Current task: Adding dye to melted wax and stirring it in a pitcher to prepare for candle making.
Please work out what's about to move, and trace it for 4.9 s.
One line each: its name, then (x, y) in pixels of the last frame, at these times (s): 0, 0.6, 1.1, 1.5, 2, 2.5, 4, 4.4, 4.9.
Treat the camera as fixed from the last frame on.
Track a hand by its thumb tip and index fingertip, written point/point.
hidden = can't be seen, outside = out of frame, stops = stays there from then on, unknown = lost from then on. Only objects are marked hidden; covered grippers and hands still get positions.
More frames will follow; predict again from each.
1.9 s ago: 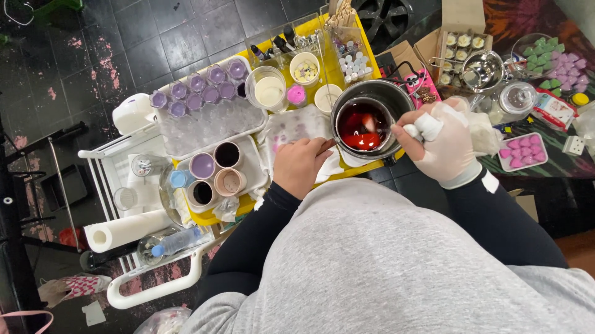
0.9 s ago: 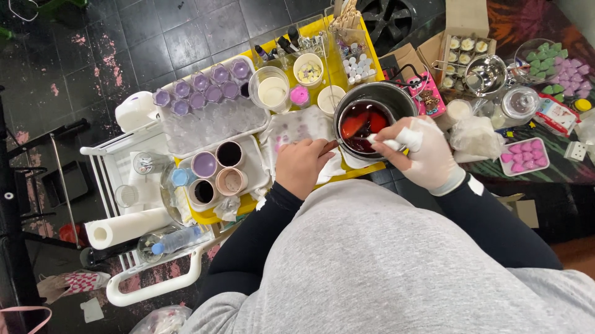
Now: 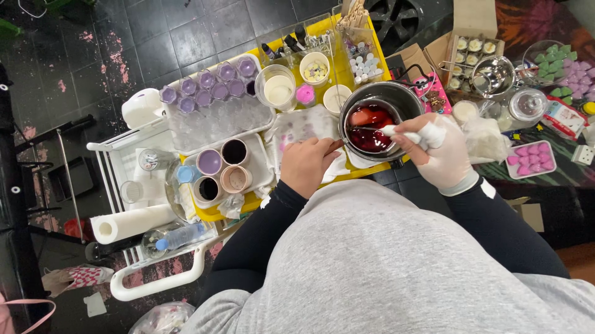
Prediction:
metal spoon with white handle: (383, 131) (408, 140) (391, 121) (396, 145) (404, 126) (379, 132) (389, 130) (390, 124) (399, 126)
small glass dye bottle: (284, 55) (284, 55) (284, 55) (284, 55) (284, 55) (284, 55) hidden hidden (255, 48)
black dye bottle cap: (281, 49) (281, 49) (281, 49) (281, 49) (281, 49) (281, 49) hidden hidden (260, 45)
left hand: (339, 153)/(331, 147) (339, 154)/(331, 148) (339, 154)/(331, 148) (339, 154)/(332, 147) (339, 153)/(330, 148) (339, 153)/(330, 148) (267, 49)/(273, 48) (271, 66)/(270, 57) (259, 55)/(258, 39)
right hand: (393, 137)/(400, 131) (410, 139)/(418, 138) (393, 136)/(395, 127) (397, 147)/(404, 144) (404, 132)/(411, 130) (388, 143)/(392, 135) (396, 139)/(401, 136) (402, 132)/(409, 126) (409, 130)/(416, 126)

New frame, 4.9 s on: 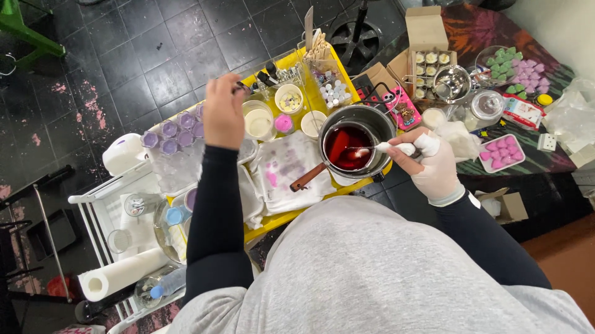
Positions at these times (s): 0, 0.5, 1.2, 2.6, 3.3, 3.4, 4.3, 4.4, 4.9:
metal spoon with white handle: (379, 148) (377, 158) (382, 165) stops
small glass dye bottle: (236, 88) (346, 158) (351, 164) stops
black dye bottle cap: (241, 85) (355, 159) (359, 160) (369, 160) stops
left hand: (240, 93)/(238, 79) (347, 163)/(348, 137) (368, 168)/(369, 140) (365, 173)/(354, 159) (353, 168)/(351, 159) (352, 165)/(355, 162) (350, 165)/(353, 163) (347, 161)/(354, 165) (345, 161)/(350, 166)
right hand: (390, 150)/(395, 146) (370, 166)/(366, 154) (362, 170)/(365, 159) stops

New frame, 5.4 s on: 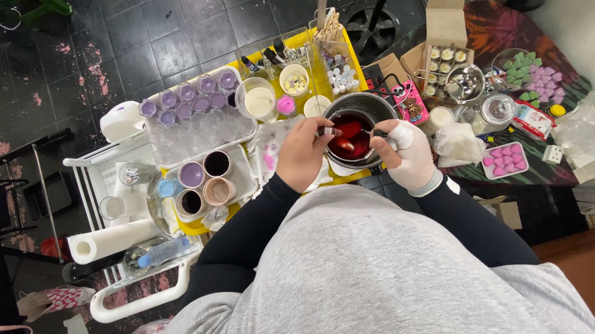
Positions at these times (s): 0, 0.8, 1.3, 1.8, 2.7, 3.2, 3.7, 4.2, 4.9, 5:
small glass dye bottle: (328, 132) (340, 126) (341, 124) (341, 123) hidden hidden hidden hidden hidden hidden
left hand: (329, 135)/(328, 125) (339, 129)/(340, 121) (339, 126)/(342, 118) (341, 125)/(341, 119) (354, 125)/(340, 124) (354, 124)/(340, 124) (354, 121)/(338, 125) stops

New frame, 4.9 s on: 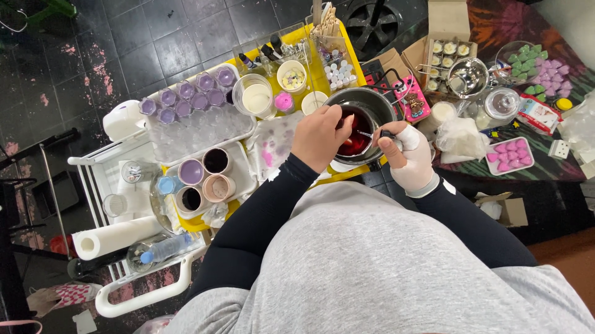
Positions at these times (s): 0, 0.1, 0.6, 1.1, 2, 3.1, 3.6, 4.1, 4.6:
metal spoon with white handle: (370, 135) (370, 136) (370, 136) (371, 136) (371, 135) (376, 128) (378, 121) (372, 135) (373, 135)
small glass dye bottle: hidden hidden hidden hidden hidden (325, 123) (333, 128) (339, 126) (342, 127)
black dye bottle cap: (387, 135) (387, 135) (388, 134) (387, 134) (388, 133) (396, 126) (407, 119) (391, 149) (391, 150)
left hand: (352, 118)/(337, 123) (351, 118)/(336, 123) (351, 117)/(335, 122) (348, 116)/(334, 121) (342, 111)/(330, 120) (326, 129)/(321, 117) (341, 131)/(331, 128) (344, 127)/(334, 124) (342, 133)/(337, 125)
right hand: (382, 140)/(379, 138) (381, 140)/(379, 138) (383, 140)/(380, 137) (383, 141)/(381, 137) (384, 139)/(381, 137) (394, 134)/(390, 127) (404, 129)/(399, 119) (383, 159)/(384, 145) (381, 159)/(384, 146)

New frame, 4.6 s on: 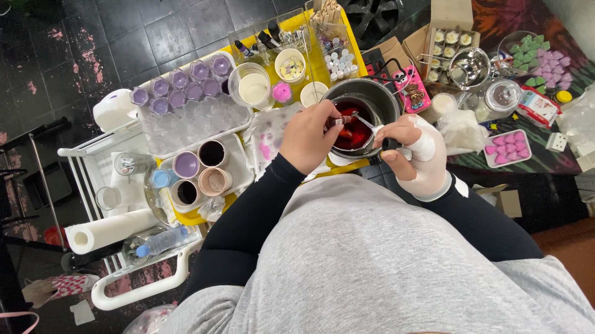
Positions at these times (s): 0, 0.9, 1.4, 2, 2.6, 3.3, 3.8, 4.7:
small glass dye bottle: (340, 121) (339, 118) (338, 117) (341, 125) (346, 132) (344, 131) (341, 129) (337, 131)
black dye bottle cap: (390, 144) (395, 135) (364, 121) (357, 124) (362, 130) (358, 130) stops
left hand: (340, 127)/(336, 118) (334, 125)/(338, 117) (323, 112)/(329, 112) (333, 123)/(337, 118) (341, 138)/(342, 128) (342, 138)/(343, 125) stops
right hand: (380, 153)/(384, 140) (388, 142)/(387, 132) (360, 131)/(364, 119) (350, 136)/(357, 122) (360, 128)/(365, 131) (355, 129)/(363, 130) (360, 130)/(364, 131) (352, 132)/(356, 127)

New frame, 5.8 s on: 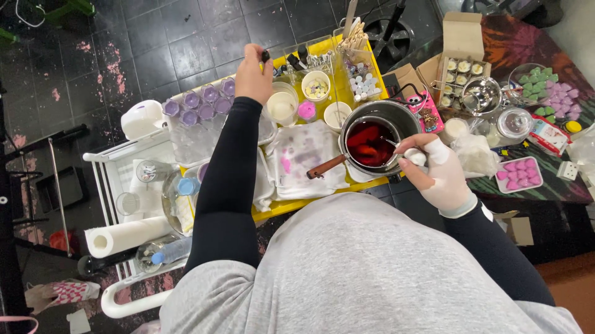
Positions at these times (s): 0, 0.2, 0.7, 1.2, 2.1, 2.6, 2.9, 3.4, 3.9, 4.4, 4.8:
metal spoon with white handle: (400, 148) (397, 149) (398, 150) (405, 157) (397, 148) (378, 158) (398, 147) (378, 160) (407, 153) (385, 148) (403, 161)
small glass dye bottle: (262, 64) (266, 67) hidden hidden (287, 77) stops
black dye bottle cap: (265, 56) (270, 63) hidden hidden (285, 73) stops
left hand: (269, 60)/(259, 50) (273, 71)/(268, 58) (272, 70)/(264, 62) (338, 178)/(330, 163) (337, 172)/(331, 169) stops
right hand: (402, 162)/(403, 149) (400, 161)/(400, 154) (410, 166)/(412, 162) (399, 164)/(403, 157) (397, 153)/(400, 146) (382, 170)/(383, 163) (398, 156)/(402, 151) (385, 171)/(387, 166) (409, 153)/(413, 151) (396, 159)/(396, 156) (405, 164)/(409, 160)

